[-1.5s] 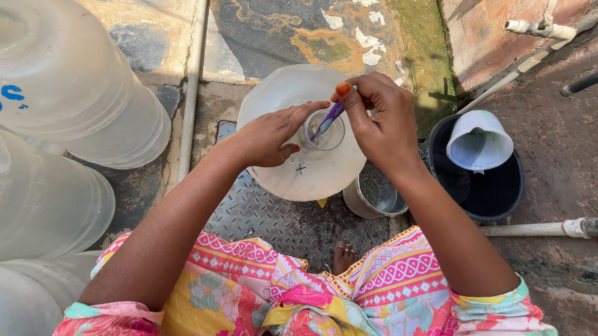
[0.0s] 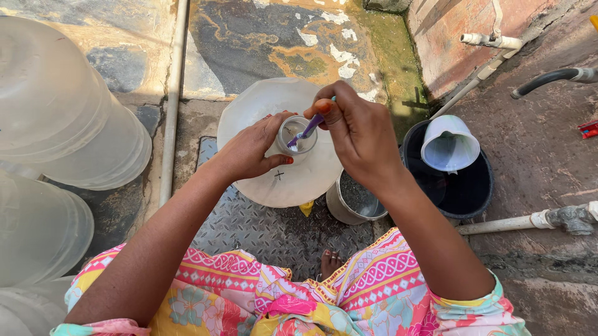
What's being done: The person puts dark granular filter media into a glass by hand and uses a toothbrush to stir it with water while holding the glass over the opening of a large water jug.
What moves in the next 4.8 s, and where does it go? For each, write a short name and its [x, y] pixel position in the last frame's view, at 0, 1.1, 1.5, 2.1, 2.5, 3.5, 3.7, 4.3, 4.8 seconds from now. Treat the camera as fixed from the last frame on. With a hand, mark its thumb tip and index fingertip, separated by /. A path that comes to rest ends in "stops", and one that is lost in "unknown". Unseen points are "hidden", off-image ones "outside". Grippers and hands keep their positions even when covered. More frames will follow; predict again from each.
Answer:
purple and teal toothbrush: [313, 123] [318, 140] [310, 140] [288, 127] [294, 131] [292, 143] [303, 135] [314, 147] [306, 148]
large translucent water jug with X mark: [284, 143] [282, 143] [282, 144] [271, 137] [269, 146] stops
left hand: [291, 163]/[292, 113] [291, 164]/[293, 112] [290, 164]/[291, 114] [299, 148]/[282, 102] [283, 172]/[298, 121] [280, 170]/[297, 121] [278, 170]/[297, 124] [277, 171]/[299, 130] [275, 174]/[298, 130]
right hand: [319, 103]/[320, 107] [341, 133]/[346, 142] [320, 120]/[323, 128] [293, 120]/[291, 116] [300, 121]/[298, 121] [300, 132]/[303, 131] [311, 120]/[313, 124] [314, 139]/[323, 140] [314, 144]/[322, 145]

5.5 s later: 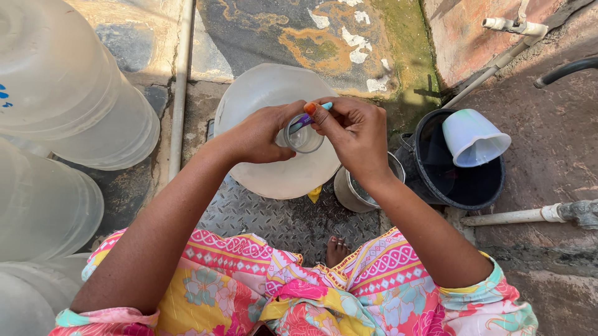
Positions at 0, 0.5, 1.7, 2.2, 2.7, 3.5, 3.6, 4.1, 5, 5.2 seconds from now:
purple and teal toothbrush: [305, 120] [315, 133] [315, 137] [332, 130] [332, 128] [308, 119] [311, 116] [316, 119] [307, 135] [329, 140]
left hand: [290, 158]/[312, 109] [293, 163]/[315, 119] [295, 165]/[317, 119] [286, 153]/[310, 111] [282, 150]/[309, 112] [281, 148]/[307, 111] [281, 148]/[308, 112] [280, 148]/[306, 113] [284, 150]/[310, 116] [285, 151]/[312, 119]
right hand: [313, 108]/[311, 104] [317, 120]/[320, 118] [315, 125]/[322, 121] [344, 118]/[347, 115] [351, 116]/[345, 117] [309, 104]/[309, 100] [318, 102]/[317, 98] [329, 109]/[325, 103] [311, 122]/[313, 119] [347, 135]/[350, 135]

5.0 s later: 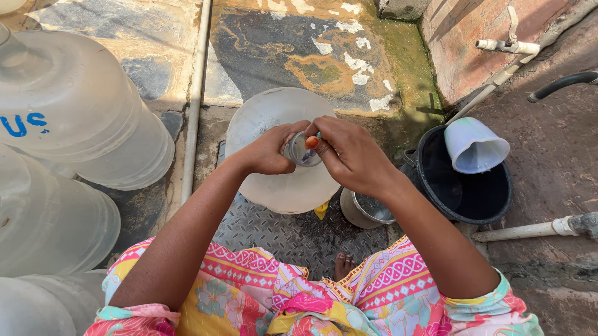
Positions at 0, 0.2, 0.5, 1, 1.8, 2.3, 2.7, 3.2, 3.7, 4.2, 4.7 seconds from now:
purple and teal toothbrush: [310, 151] [329, 155] [307, 157] [308, 156] [312, 151] [311, 136] [315, 139] [314, 151] [318, 145] [321, 152] [323, 156]
left hand: [290, 166]/[314, 135] [291, 168]/[316, 137] [293, 169]/[318, 139] [292, 171]/[311, 149] [290, 171]/[317, 142] [311, 153]/[295, 114] [308, 170]/[311, 124] [310, 179]/[322, 132] [295, 170]/[312, 130] [289, 168]/[314, 132] [290, 168]/[313, 132]
right hand: [313, 139]/[315, 137] [344, 150]/[347, 150] [310, 149]/[307, 145] [308, 150]/[312, 141] [312, 132]/[315, 145] [320, 120]/[311, 131] [322, 122]/[314, 135] [312, 135]/[315, 140] [330, 133]/[326, 134] [334, 144]/[333, 143] [339, 156]/[339, 154]

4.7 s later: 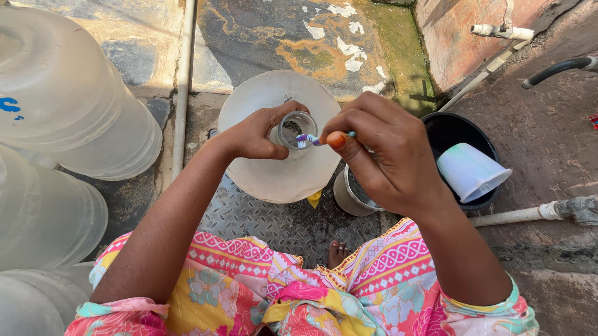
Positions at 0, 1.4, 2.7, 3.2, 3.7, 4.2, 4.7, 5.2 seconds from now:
purple and teal toothbrush: [318, 141] [313, 140] [302, 127] [318, 129] [317, 136] [318, 134] [319, 129] [313, 127]
large translucent water jug with X mark: [280, 136] [292, 141] [285, 136] [292, 138] [297, 136] [286, 140] stops
left hand: [283, 155]/[306, 118] [290, 163]/[319, 123] [287, 158]/[314, 115] [295, 163]/[318, 122] [322, 163]/[313, 111] [300, 169]/[315, 120] [303, 167]/[317, 125] [289, 153]/[317, 120]
right hand: [334, 141]/[334, 138] [319, 123]/[319, 119] [307, 116]/[307, 118] [317, 112]/[320, 119] [313, 118]/[318, 122] [317, 113]/[321, 123] [318, 103]/[322, 116] [320, 97]/[319, 107]

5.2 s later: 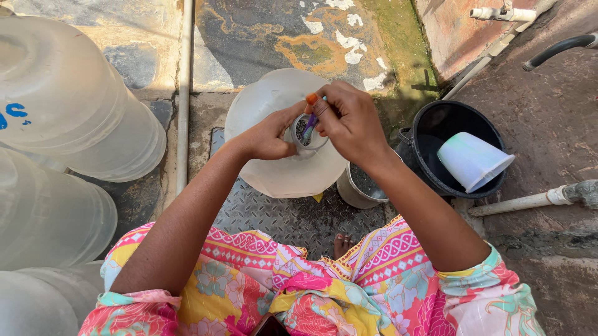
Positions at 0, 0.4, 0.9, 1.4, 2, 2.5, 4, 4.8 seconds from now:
purple and teal toothbrush: [311, 120] [310, 123] [316, 125] [328, 123] [313, 133] [317, 121] [316, 131] [330, 130]
left hand: [290, 148]/[317, 116] [286, 144]/[315, 111] [289, 146]/[316, 115] [295, 154]/[328, 123] [296, 148]/[322, 122] [295, 149]/[319, 119] [295, 152]/[323, 122] [290, 155]/[320, 129]
right hand: [317, 91]/[317, 101] [322, 97]/[318, 108] [323, 101]/[324, 110] [328, 94]/[329, 110] [319, 132]/[316, 127] [319, 107]/[316, 111] [312, 111]/[319, 116] [339, 108]/[341, 118]

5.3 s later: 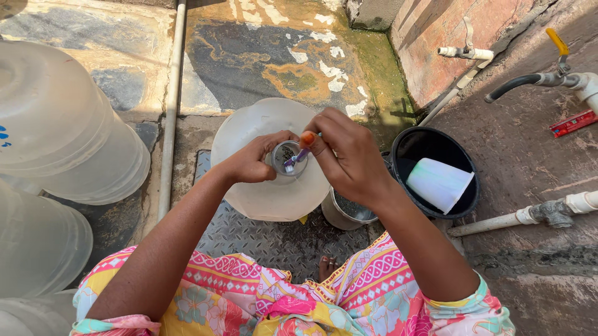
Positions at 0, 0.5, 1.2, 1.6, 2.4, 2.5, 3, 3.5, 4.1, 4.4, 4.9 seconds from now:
purple and teal toothbrush: [302, 154] [299, 155] [311, 171] [297, 165] [296, 151] [309, 144] [311, 137] [309, 150] [285, 159] [293, 159] [297, 146]
left hand: [269, 174]/[296, 150] [270, 175]/[295, 152] [270, 179]/[299, 152] [272, 180]/[298, 154] [279, 182]/[294, 142] [278, 178]/[295, 140] [268, 164]/[293, 134] [272, 166]/[296, 137] [273, 170]/[297, 136] [280, 172]/[298, 149] [276, 172]/[303, 136]
right hand: [307, 138]/[311, 139] [301, 143]/[306, 141] [322, 172]/[327, 168] [301, 160]/[303, 153] [300, 132]/[302, 137] [325, 121]/[321, 132] [333, 115]/[327, 124] [319, 135]/[321, 143] [287, 157]/[293, 149] [290, 150]/[293, 141] [298, 129]/[300, 136]

